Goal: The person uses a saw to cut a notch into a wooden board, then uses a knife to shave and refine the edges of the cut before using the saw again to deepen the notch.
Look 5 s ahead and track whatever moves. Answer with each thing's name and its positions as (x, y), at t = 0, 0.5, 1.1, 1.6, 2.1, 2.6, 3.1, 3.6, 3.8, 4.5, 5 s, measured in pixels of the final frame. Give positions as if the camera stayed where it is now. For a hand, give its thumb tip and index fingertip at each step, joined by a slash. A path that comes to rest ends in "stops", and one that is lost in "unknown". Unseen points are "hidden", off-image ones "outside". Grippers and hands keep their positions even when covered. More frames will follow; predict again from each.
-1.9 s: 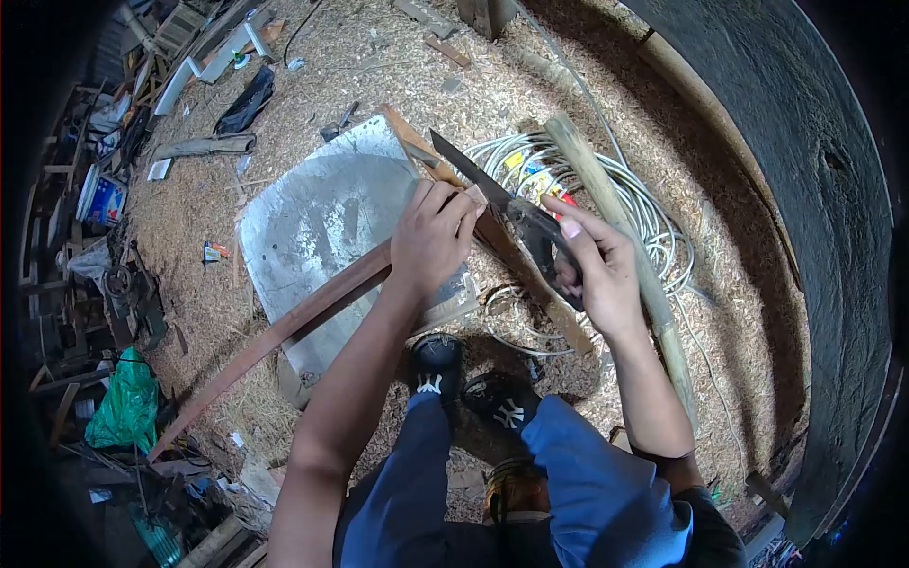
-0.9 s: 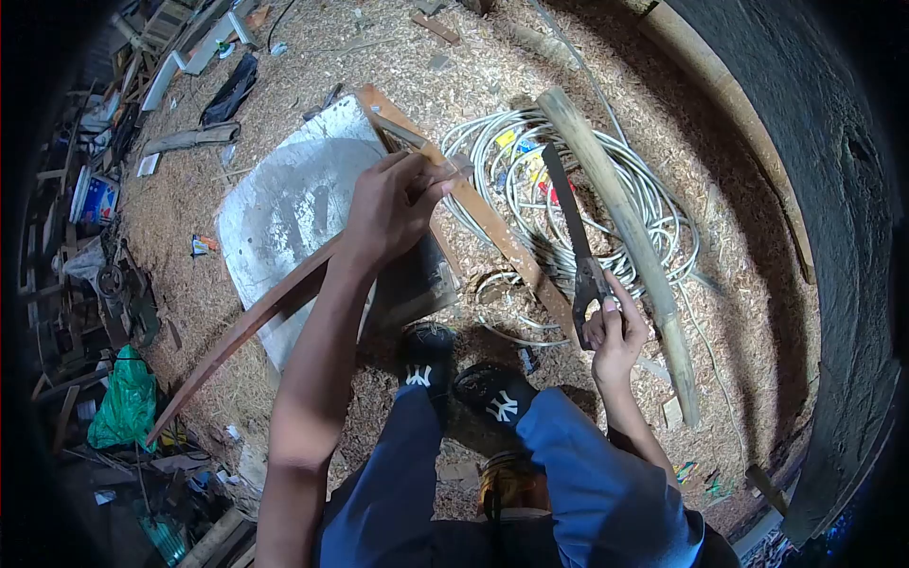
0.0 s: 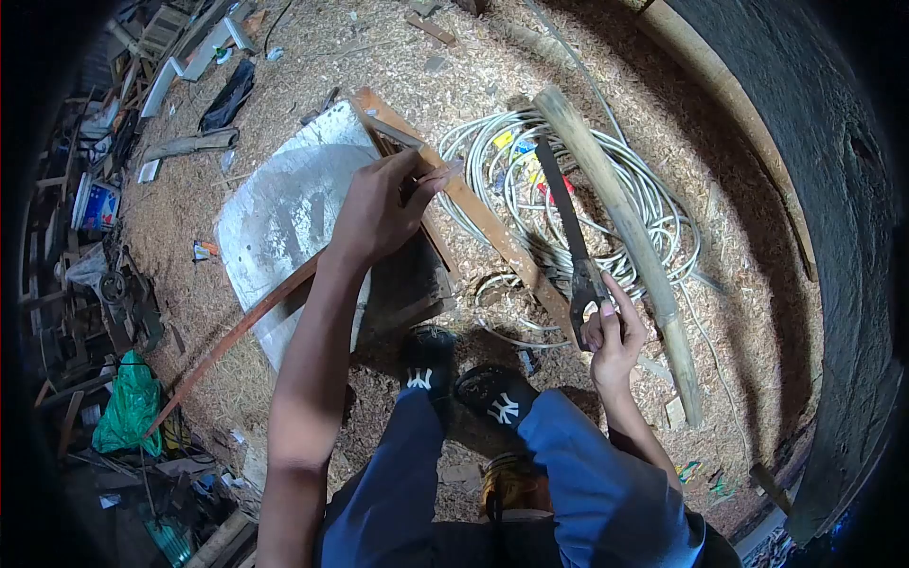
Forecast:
hand saw with dark blade: (577, 244) (576, 245) (563, 254) (521, 258) (514, 260) (510, 263) (513, 262) (519, 273) (521, 278) (682, 357) (664, 368)
long reddish wooden board: (291, 283) (290, 286) (303, 291) (300, 294) (298, 294) (297, 294) (300, 295) (289, 309) (287, 315) (354, 307) (435, 346)
left hand: (438, 180)/(424, 170) (444, 180)/(423, 174) (452, 197)/(442, 189) (447, 197)/(443, 194) (447, 202)/(441, 186) (434, 184)/(435, 181) (436, 186)/(427, 182) (387, 248)/(368, 226) (380, 257)/(363, 230) (475, 241)/(479, 181) (570, 308)/(584, 273)
right hand: (604, 300)/(603, 271) (604, 300)/(602, 271) (594, 328)/(598, 287) (567, 348)/(566, 309) (565, 348)/(563, 309) (556, 350)/(551, 309) (558, 346)/(555, 304) (564, 354)/(557, 313) (562, 355)/(559, 316) (681, 412)/(704, 368) (653, 435)/(670, 407)

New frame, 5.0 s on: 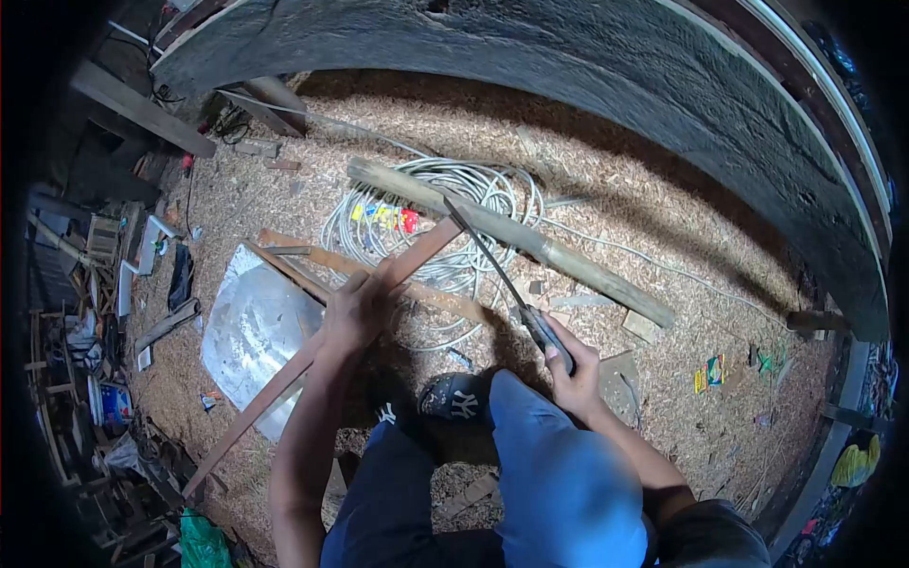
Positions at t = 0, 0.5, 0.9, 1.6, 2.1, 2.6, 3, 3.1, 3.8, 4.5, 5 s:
hand saw with dark blade: (508, 284) (511, 290) (481, 266) (413, 272) (376, 287) (342, 310) (350, 298) (353, 295) (364, 302) stops
long reddish wooden board: (315, 351) (320, 346) (308, 334) (274, 352) (263, 373) (252, 398) (250, 400) (252, 401) (250, 395) (252, 388) (245, 389)
left hand: (398, 287)/(389, 259) (410, 287)/(399, 265) (385, 272)/(386, 236) (323, 289)/(325, 264) (300, 305)/(297, 290) (286, 324)/(277, 320) (290, 298)/(287, 287) (291, 296)/(288, 284) (299, 296)/(294, 293) (299, 289)/(292, 287) (300, 289)/(295, 285)
right hand: (549, 345)/(546, 312) (545, 348)/(545, 320) (522, 322)/(519, 295) (461, 316)/(450, 288) (424, 323)/(410, 296) (393, 341)/(377, 315) (393, 323)/(384, 302) (395, 321)/(388, 301) (407, 331)/(400, 309) (408, 331)/(395, 307) (402, 335)/(391, 311)

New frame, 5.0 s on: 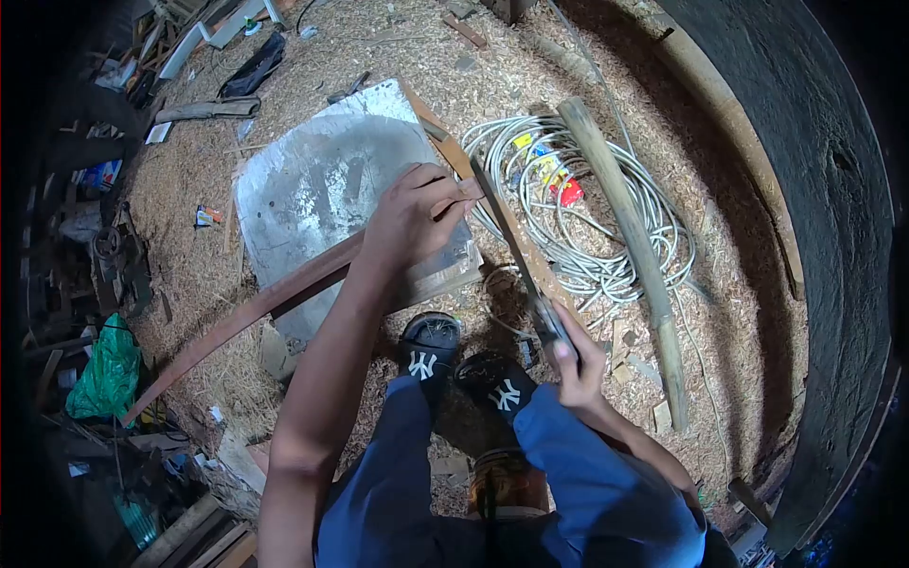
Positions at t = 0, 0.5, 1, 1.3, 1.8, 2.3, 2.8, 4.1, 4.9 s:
hand saw with dark blade: (521, 264) (521, 267) (520, 269) (510, 232) (517, 244) (520, 249) (522, 252) (527, 273) (508, 222)
right hand: (557, 338)/(556, 302) (581, 334)/(560, 294) (574, 339)/(555, 295) (570, 285)/(555, 240) (578, 290)/(558, 254) (573, 301)/(561, 261) (546, 313)/(545, 277) (558, 336)/(554, 303) (544, 281)/(539, 252)

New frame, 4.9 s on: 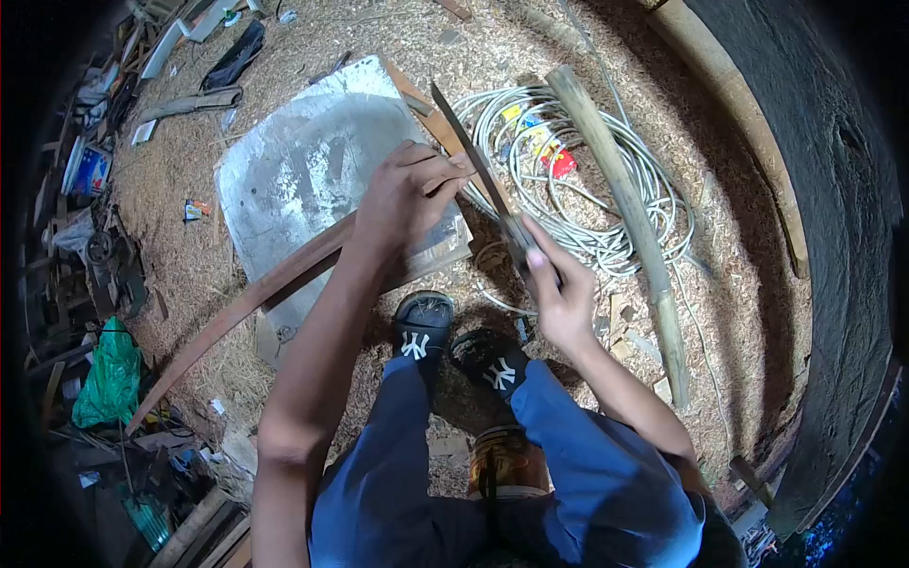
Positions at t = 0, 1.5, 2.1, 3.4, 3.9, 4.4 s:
hand saw with dark blade: (494, 196) (492, 191) (486, 180) stops
left hand: (459, 180)/(460, 167) (458, 180)/(457, 168) (459, 178)/(459, 167) (460, 171)/(455, 163) (439, 138)/(428, 145) (426, 130)/(420, 150)
right hand: (534, 256)/(529, 226) (563, 251)/(549, 197) (512, 263)/(525, 239) (517, 256)/(523, 267) (517, 260)/(516, 265) (514, 262)/(515, 269)

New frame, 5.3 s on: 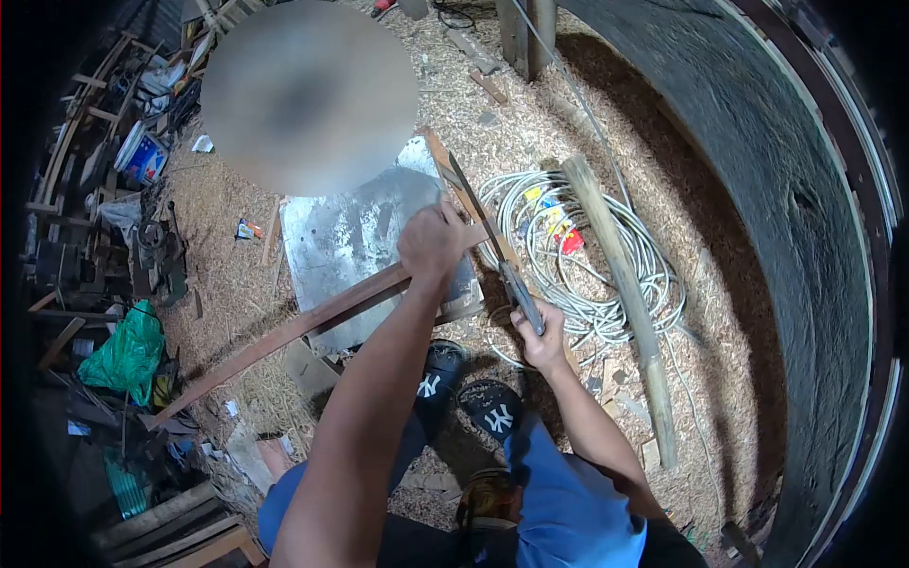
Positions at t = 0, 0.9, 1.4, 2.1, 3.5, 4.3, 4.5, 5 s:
hand saw with dark blade: (496, 248) (504, 258) (509, 271) (510, 273) (495, 241) (519, 303) (495, 240) (497, 239)
right hand: (517, 311)/(519, 316) (523, 321)/(530, 330) (546, 335)/(544, 353) (545, 331)/(537, 348) (532, 302)/(531, 329) (556, 359)/(548, 378) (535, 293)/(531, 320) (539, 289)/(536, 320)

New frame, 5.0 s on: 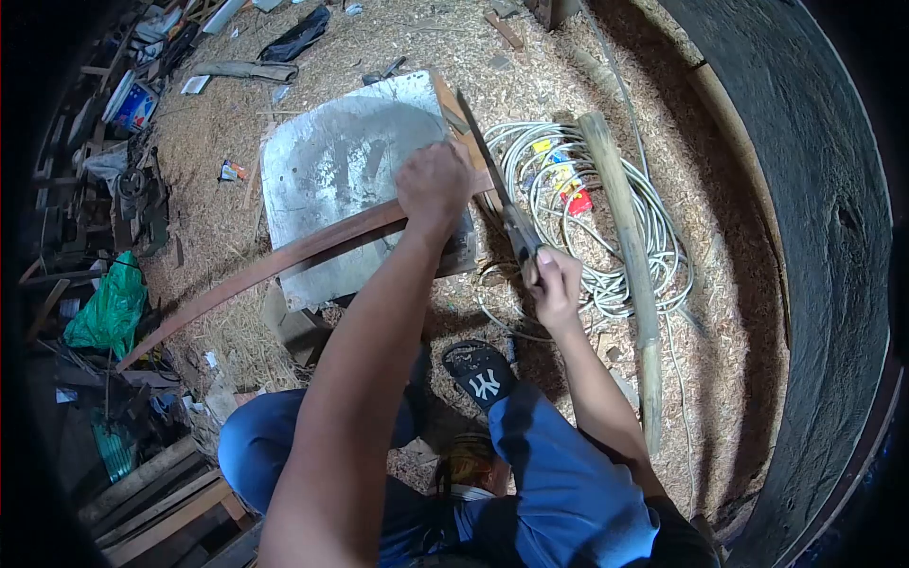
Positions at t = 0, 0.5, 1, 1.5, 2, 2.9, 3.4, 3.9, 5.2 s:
hand saw with dark blade: (501, 190) (512, 216) (510, 202) (522, 247) (520, 237) (527, 271) (525, 266) (526, 268) (519, 236)
long reddish wooden board: (305, 247) (301, 223) (307, 244) stops
right hand: (546, 254)/(537, 287) (543, 283)/(529, 313) (542, 272)/(531, 294) (556, 315)/(543, 337) (561, 312)/(538, 328) (565, 340)/(542, 355) (561, 334)/(542, 354) (560, 334)/(541, 352) (553, 306)/(533, 326)

